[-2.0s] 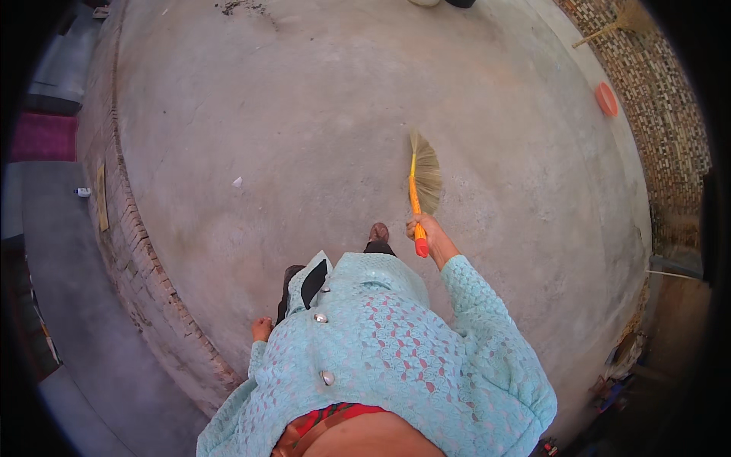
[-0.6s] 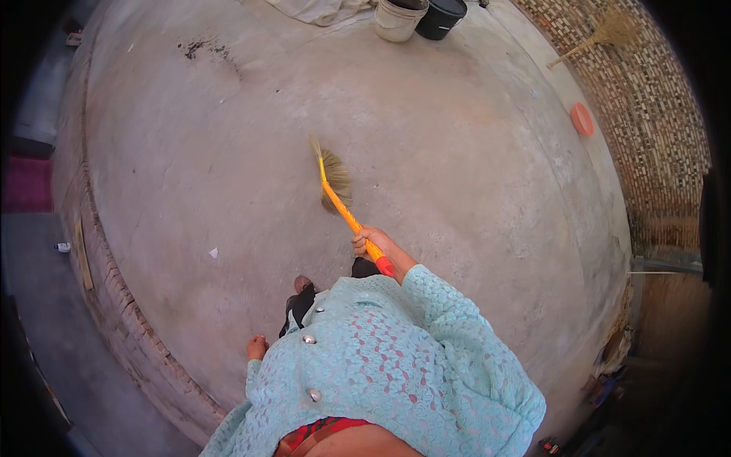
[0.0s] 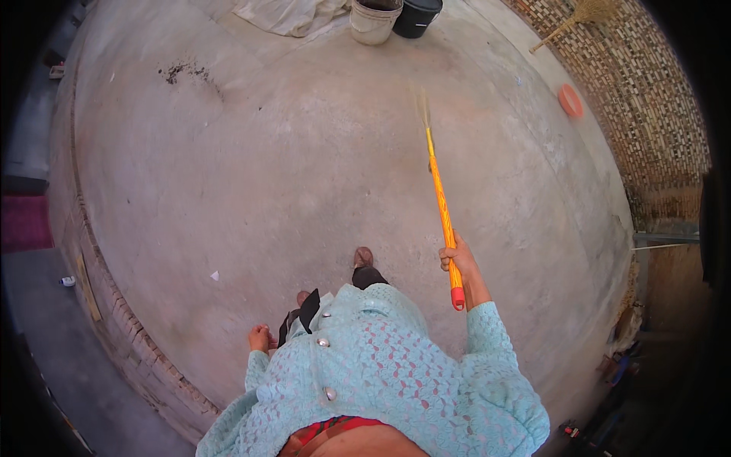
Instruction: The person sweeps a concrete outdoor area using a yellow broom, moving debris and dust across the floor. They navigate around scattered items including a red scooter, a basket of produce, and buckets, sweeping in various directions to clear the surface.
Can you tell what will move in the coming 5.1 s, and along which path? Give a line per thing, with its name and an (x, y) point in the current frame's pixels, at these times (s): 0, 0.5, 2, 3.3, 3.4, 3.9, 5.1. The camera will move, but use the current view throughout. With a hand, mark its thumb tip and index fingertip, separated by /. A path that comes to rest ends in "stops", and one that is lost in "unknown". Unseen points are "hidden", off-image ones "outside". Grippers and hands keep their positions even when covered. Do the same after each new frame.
yellow-handled straw broom: (440, 192) (363, 198) (361, 154) (488, 127) (480, 108) (527, 99) (529, 37)
left hand: (266, 326)/(267, 326) (268, 328)/(269, 327) (276, 294)/(277, 295) (336, 166)/(334, 169) (349, 155)/(347, 157) (394, 99)/(392, 103) (441, 74)/(439, 78)
right hand: (443, 253)/(448, 229) (385, 248)/(382, 234) (389, 201)/(381, 187) (483, 141)/(485, 142) (483, 125)/(483, 124) (542, 125)/(538, 126) (554, 57)/(547, 57)

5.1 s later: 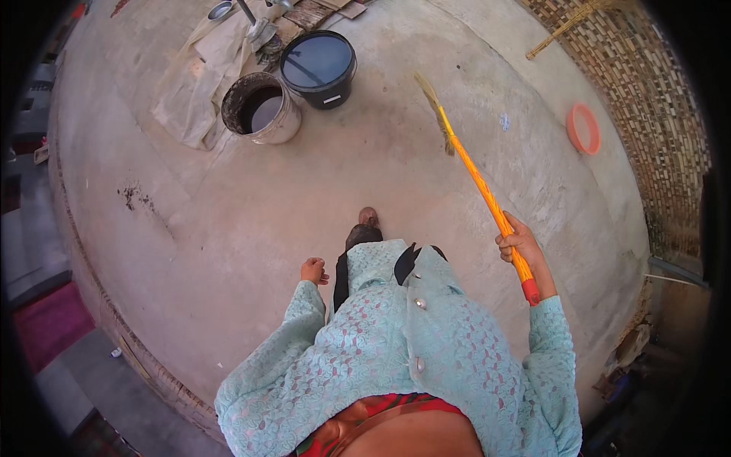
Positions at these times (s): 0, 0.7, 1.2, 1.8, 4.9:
yellow-handled straw broom: (473, 170) (513, 86) (494, 115) (485, 61) (404, 158)
left hand: (321, 262)/(322, 262) (329, 276)/(330, 276) (346, 244)/(346, 245) (367, 270)/(366, 270) unknown
right hand: (503, 246)/(502, 213) (516, 120)/(520, 106) (531, 171)/(527, 148) (494, 82)/(490, 75) (416, 162)/(418, 165)

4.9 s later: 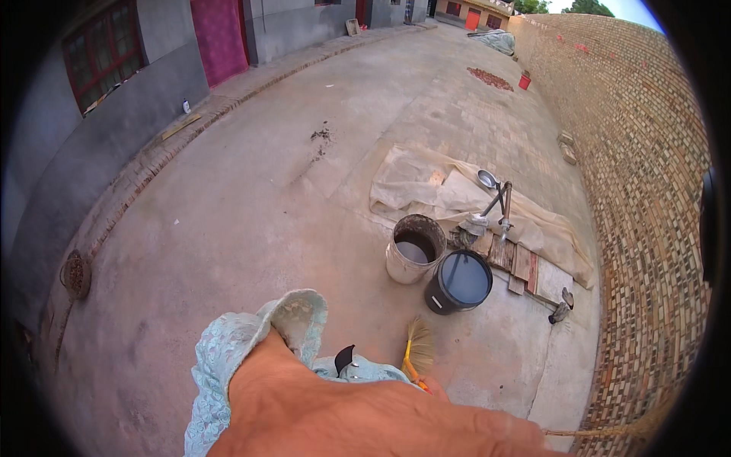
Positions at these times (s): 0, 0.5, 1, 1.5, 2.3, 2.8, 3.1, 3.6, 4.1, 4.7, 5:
yellow-handled straw broom: (410, 368) (412, 366) (408, 366) (411, 331) (408, 332) (411, 331) (407, 333) (408, 345) (433, 371) (364, 317) (386, 319)
right hand: (410, 378)/(409, 380) (414, 380)/(410, 381) (410, 378)/(407, 380) (413, 381)/(410, 383) (416, 377)/(415, 379) (414, 379)/(414, 381) (416, 374)/(415, 376) (422, 362)/(419, 365) (442, 380)/(438, 385) (378, 324)/(377, 327) (421, 344)/(416, 346)

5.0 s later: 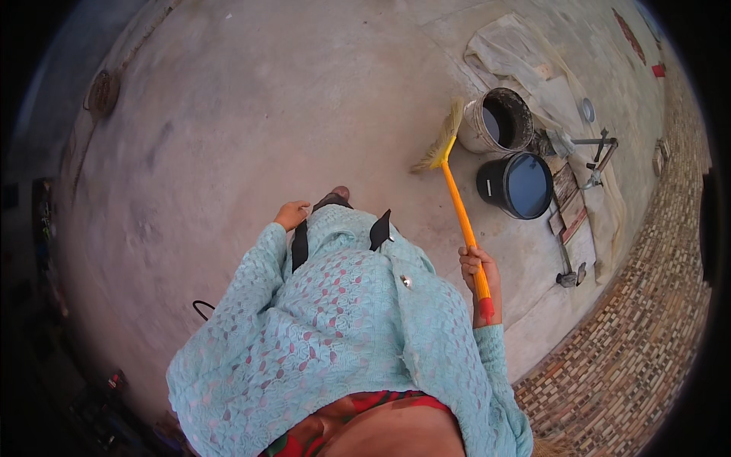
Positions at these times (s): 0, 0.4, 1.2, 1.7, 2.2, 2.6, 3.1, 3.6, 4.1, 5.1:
yellow-handled straw broom: (456, 198) (424, 194) (444, 88) (410, 48) (397, 47) (349, 48) (259, 62) (294, 69) (316, 7) outside
left hand: (306, 213)/(308, 206) (296, 231)/(297, 224) (294, 194)/(297, 190) (287, 197)/(286, 194) (295, 196)/(294, 194) (276, 195)/(277, 194) (282, 214)/(284, 213) (269, 209)/(270, 210) (263, 173)/(263, 175) (267, 155)/(270, 156)
right hand: (475, 248)/(469, 246) (438, 207)/(434, 206) (451, 111)/(449, 113) (424, 57)/(421, 57) (419, 59)/(416, 61) (362, 42)/(359, 44) (312, 54)/(302, 60) (328, 48)/(323, 53) (341, 7)/(341, 7) outside

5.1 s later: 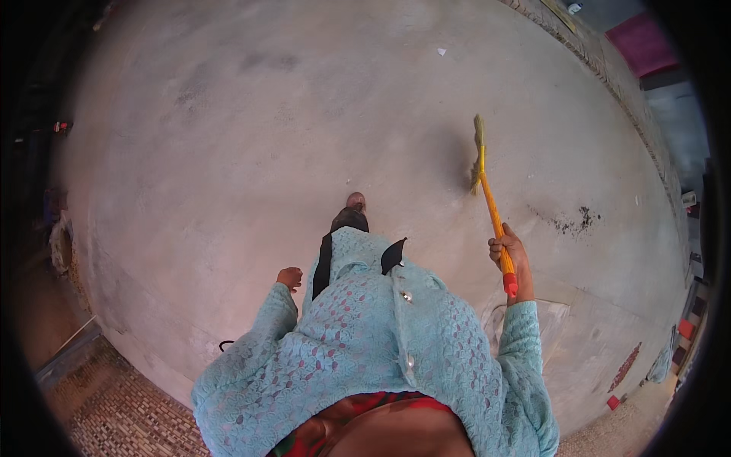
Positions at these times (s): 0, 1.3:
yellow-handled straw broom: (490, 202) (544, 111)
left hand: (301, 273)/(303, 270) (328, 158)/(326, 157)
right hand: (497, 243)/(502, 224) (550, 128)/(547, 124)

